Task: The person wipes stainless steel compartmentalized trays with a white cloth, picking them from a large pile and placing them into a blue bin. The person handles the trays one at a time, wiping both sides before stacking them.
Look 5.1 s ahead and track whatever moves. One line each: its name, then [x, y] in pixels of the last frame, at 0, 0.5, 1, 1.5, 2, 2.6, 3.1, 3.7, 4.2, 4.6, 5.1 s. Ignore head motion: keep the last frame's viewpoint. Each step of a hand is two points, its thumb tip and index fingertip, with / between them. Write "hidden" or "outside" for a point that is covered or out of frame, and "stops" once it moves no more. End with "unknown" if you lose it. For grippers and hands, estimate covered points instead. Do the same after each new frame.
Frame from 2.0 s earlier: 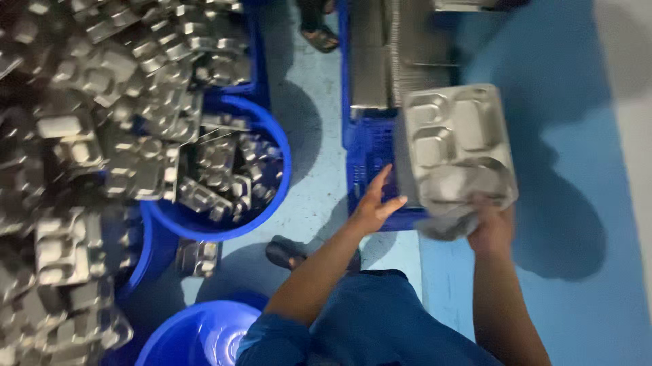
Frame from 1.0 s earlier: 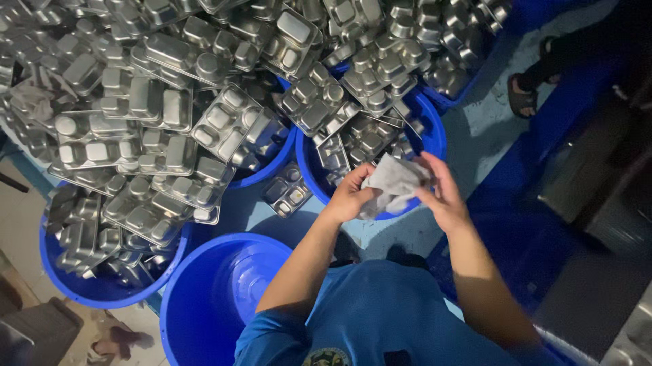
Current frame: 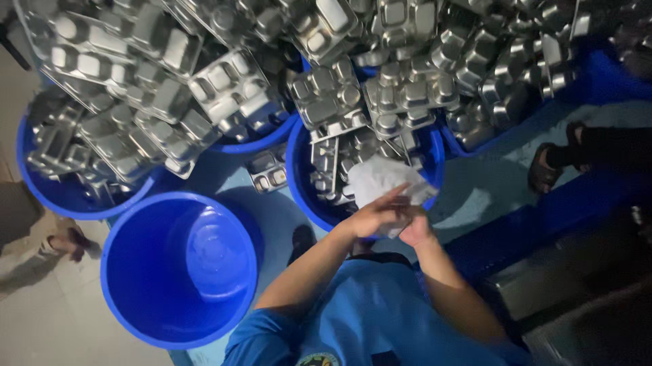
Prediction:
white cloth: [387, 188] [368, 168] [363, 157] [373, 179] [378, 153] [369, 107] [269, 152] [266, 134] [205, 199] [257, 189] [230, 224]
steel compartment tray: [328, 96] [328, 96] [328, 96] [343, 104] [342, 108] [310, 146] [267, 206] [240, 192] [248, 192] [218, 142] [234, 137]
left hand: [391, 220]/[401, 185] [339, 171]/[332, 162] [328, 110]/[328, 115] [314, 97]/[323, 100] [295, 95]/[308, 94] [195, 164]/[229, 146] [260, 208]/[272, 162] [205, 200]/[218, 159] [225, 204]/[237, 166] [251, 252]/[216, 165] [192, 207]/[218, 163]
right hand: [401, 202]/[388, 195] [377, 171]/[366, 163] [370, 167]/[371, 166] [368, 195]/[367, 197] [389, 156]/[381, 148] [384, 117]/[381, 104] [271, 156]/[270, 149] [265, 159]/[258, 136] [209, 237]/[197, 198] [237, 173]/[235, 150] [244, 258]/[224, 235]

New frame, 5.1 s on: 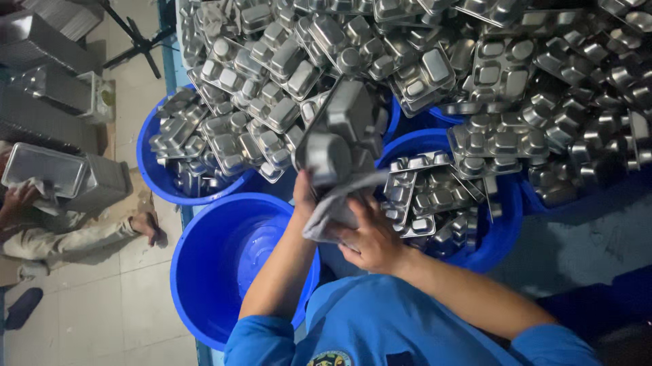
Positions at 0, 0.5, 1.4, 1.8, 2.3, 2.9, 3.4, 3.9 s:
white cloth: [338, 206] [359, 240] [356, 253] [418, 152] [420, 191] [405, 165] [456, 191] [425, 226]
steel compartment tray: [341, 137] [319, 151] [339, 160] [351, 174] [342, 192] [390, 172] [359, 178] [388, 128]
left hand: [310, 184]/[330, 155] [282, 177]/[298, 146] [297, 197]/[315, 156] [288, 210]/[312, 162] [273, 212]/[311, 162] [365, 266]/[383, 187] [295, 210]/[325, 159] [389, 218]/[396, 141]
right hand: [342, 243]/[336, 213] [355, 228]/[367, 201] [372, 211]/[375, 203] [411, 180]/[441, 139] [429, 167]/[421, 157] [403, 196]/[413, 168] [474, 128]/[469, 115] [428, 176]/[425, 166]

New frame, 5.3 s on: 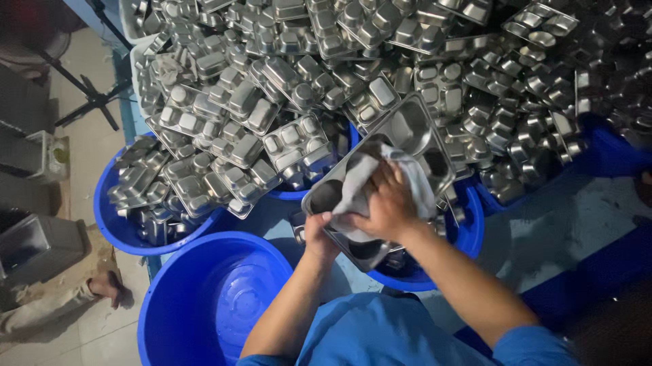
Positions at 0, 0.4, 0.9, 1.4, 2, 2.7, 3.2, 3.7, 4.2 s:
white cloth: [379, 188] [360, 192] [369, 203] [397, 190] [404, 180] [361, 216] [336, 204] [341, 277] outside
steel compartment tray: [379, 181] [382, 188] [376, 193] [364, 204] [352, 182] [374, 163] [368, 189] [364, 226] outside
left hand: [325, 214]/[333, 183] [342, 208]/[341, 178] [342, 204]/[342, 182] [325, 223]/[331, 191] [313, 218]/[315, 192] [337, 194]/[332, 163] [323, 191]/[335, 173] [317, 238]/[324, 208] outside
right hand: [346, 220]/[363, 174] [347, 199]/[360, 180] [370, 199]/[383, 176] [386, 181]/[401, 158] [379, 214]/[388, 192] [353, 252]/[359, 221] [338, 227]/[335, 207] [336, 289]/[340, 269] outside

